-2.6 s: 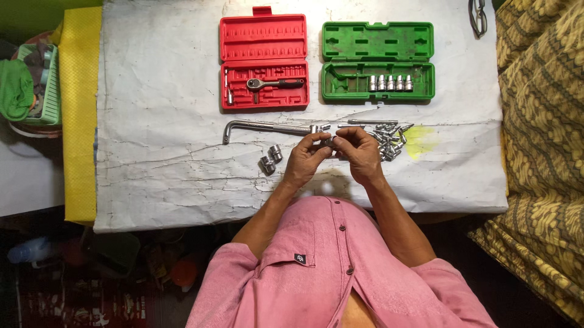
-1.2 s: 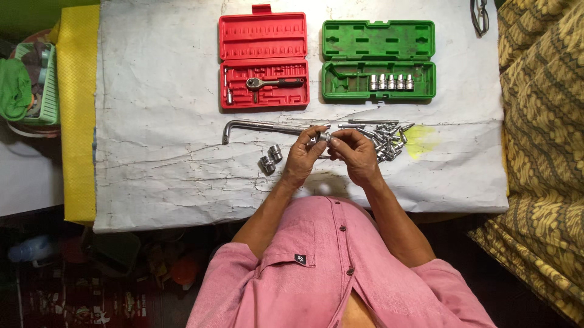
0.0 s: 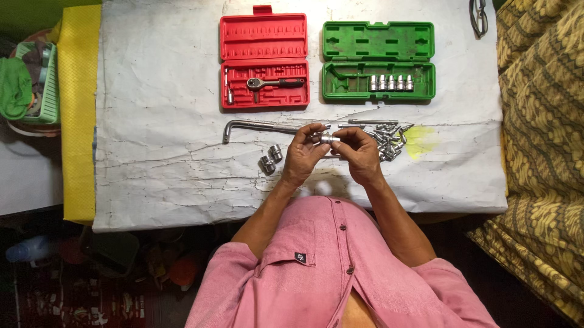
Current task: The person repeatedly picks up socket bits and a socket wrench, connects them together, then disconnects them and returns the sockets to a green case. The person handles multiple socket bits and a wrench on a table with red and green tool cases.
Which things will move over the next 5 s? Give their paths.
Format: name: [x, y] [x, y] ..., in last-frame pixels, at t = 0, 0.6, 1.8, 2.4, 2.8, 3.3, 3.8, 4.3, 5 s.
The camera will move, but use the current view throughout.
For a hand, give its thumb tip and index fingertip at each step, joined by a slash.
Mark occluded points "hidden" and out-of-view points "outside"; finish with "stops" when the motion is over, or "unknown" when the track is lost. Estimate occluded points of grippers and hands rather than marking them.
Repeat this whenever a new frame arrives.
left hand: [326, 149]/[320, 128] [326, 146]/[321, 127] [326, 148]/[327, 136] [328, 147]/[329, 138] [326, 146]/[326, 132] [334, 155]/[330, 135] [330, 151]/[325, 138] [331, 154]/[325, 141] [326, 152]/[322, 137]
right hand: [336, 144]/[337, 135] [337, 142]/[338, 135] [346, 134]/[343, 135] [338, 137]/[336, 133] [336, 139]/[334, 135] [340, 136]/[330, 138] [329, 144]/[328, 141] [331, 141]/[329, 142] [334, 140]/[332, 139]

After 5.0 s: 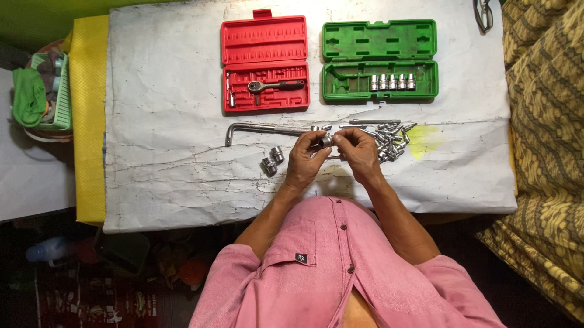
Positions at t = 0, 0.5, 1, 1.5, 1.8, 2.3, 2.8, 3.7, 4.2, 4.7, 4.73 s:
chrome socket: [327, 140] [332, 141] [339, 132] [360, 115] [374, 99] [382, 74] [381, 71] [364, 79] stops
left hand: [329, 150]/[325, 135] [326, 149]/[325, 134] [330, 145]/[328, 132] [343, 122]/[344, 117] [349, 111]/[346, 98] [352, 108]/[346, 83] [352, 113]/[346, 85] [340, 116]/[338, 101] [307, 128]/[307, 122] [274, 147]/[273, 139] [275, 148]/[274, 141]
right hand: [337, 137]/[335, 137] [342, 135]/[338, 135] [348, 134]/[343, 132] [356, 129]/[353, 115] [361, 118]/[360, 103] [365, 106]/[368, 91] [365, 109]/[367, 96] [358, 115]/[356, 108] [336, 134]/[331, 133] [312, 152]/[308, 151] [311, 153]/[307, 152]

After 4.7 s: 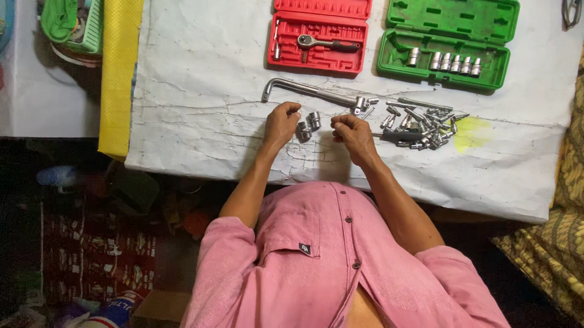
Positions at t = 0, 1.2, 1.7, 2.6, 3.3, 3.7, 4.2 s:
large chrome socket: [303, 132] [334, 118] [364, 105] [377, 105] [377, 108] [381, 109] [381, 105]
left hand: [299, 113]/[299, 105] [331, 116]/[331, 116] [358, 112]/[353, 93] [377, 118]/[368, 81] [379, 122]/[377, 85] [377, 121]/[377, 83] [375, 118]/[373, 79]
right hand: [337, 123]/[332, 121] [344, 123]/[340, 121] [376, 116]/[372, 112] [389, 103]/[382, 104] [380, 109]/[383, 103] [389, 104]/[384, 103] [388, 106]/[384, 98]

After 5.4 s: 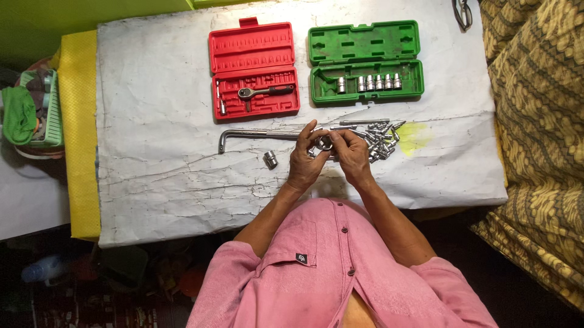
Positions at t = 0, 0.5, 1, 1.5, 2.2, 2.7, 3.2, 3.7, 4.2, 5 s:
left hand: [330, 152]/[314, 121] [330, 152]/[316, 121] [330, 150]/[312, 120] [323, 144]/[314, 117] [322, 149]/[321, 135] [321, 147]/[320, 131] [322, 151]/[319, 136] [321, 150]/[320, 134] [325, 157]/[327, 144] [319, 142]/[323, 132]
right hand: [333, 134]/[327, 137] [331, 135]/[328, 136] [334, 134]/[328, 136] [336, 136]/[330, 132] [335, 144]/[333, 129] [332, 149]/[333, 134] [333, 144]/[331, 136] [333, 147]/[333, 135] [340, 139]/[337, 139] [343, 136]/[339, 130]

